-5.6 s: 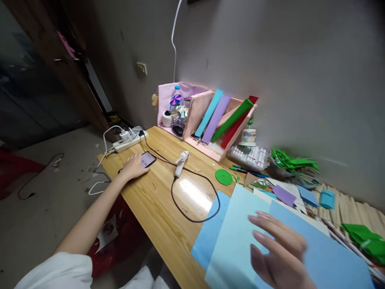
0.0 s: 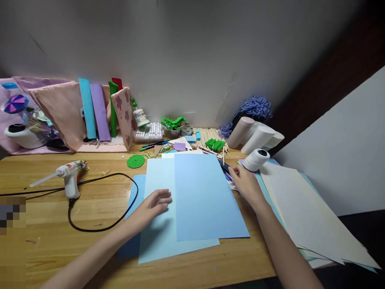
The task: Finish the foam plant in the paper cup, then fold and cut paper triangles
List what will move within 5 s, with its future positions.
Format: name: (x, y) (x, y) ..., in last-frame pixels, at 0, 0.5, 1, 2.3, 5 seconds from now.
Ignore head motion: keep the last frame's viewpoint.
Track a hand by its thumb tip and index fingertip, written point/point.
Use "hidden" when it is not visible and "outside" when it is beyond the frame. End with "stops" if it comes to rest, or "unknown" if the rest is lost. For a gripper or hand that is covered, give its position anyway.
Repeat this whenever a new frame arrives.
blue paper sheet: (207, 195) (212, 189) (184, 199) (177, 213) hidden
left hand: (167, 204)/(171, 194) (172, 193)/(172, 185) (165, 191)/(167, 187) (159, 186)/(160, 181) unknown
right hand: (230, 168)/(230, 173) (226, 174)/(229, 175) (200, 179)/(200, 178) (207, 179)/(206, 179) unknown

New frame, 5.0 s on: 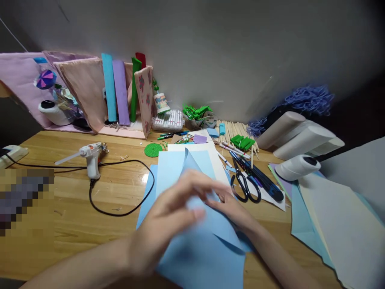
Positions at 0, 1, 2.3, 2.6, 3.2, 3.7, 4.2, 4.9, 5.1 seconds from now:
blue paper sheet: hidden (193, 214) (178, 212) (177, 215) (176, 217) (175, 216) (175, 217) (175, 219) (178, 223)

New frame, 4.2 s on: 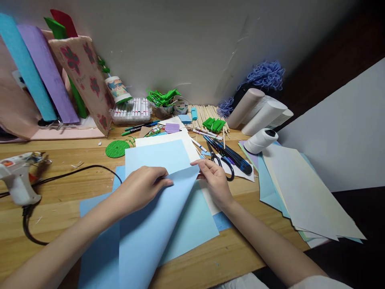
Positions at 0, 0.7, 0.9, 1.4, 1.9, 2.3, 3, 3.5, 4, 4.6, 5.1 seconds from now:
blue paper sheet: (144, 228) (145, 230) (149, 234) (149, 229) (148, 227) (152, 227) (146, 233) (149, 230) (156, 220) (161, 232) (152, 221)
left hand: (172, 180)/(165, 187) (174, 179)/(165, 186) (175, 180)/(160, 186) (163, 183)/(143, 186) (166, 183)/(146, 185) (166, 186)/(148, 188) (163, 189)/(145, 189) (165, 183)/(147, 187) (167, 171)/(148, 178) (169, 187)/(165, 187) (161, 165)/(157, 170)
right hand: (199, 163)/(192, 165) (191, 168)/(188, 167) (189, 171)/(190, 169) (191, 172)/(191, 169) (189, 170)/(189, 168) (194, 166)/(197, 168) (192, 167)/(191, 172) (182, 178)/(183, 183) (184, 176)/(185, 182) (176, 190)/(179, 199) (173, 193)/(183, 199)

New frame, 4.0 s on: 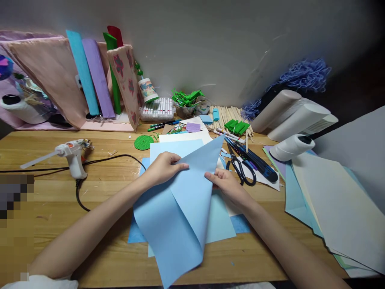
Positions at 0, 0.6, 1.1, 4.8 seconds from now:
blue paper sheet: (177, 207) (183, 219) (175, 207) (180, 208)
left hand: (190, 165)/(172, 169) (192, 179)/(186, 180) (185, 159)/(180, 164) (176, 163)/(175, 165)
right hand: (205, 172)/(205, 178) (198, 183)/(199, 193) (195, 186)/(203, 193) unknown

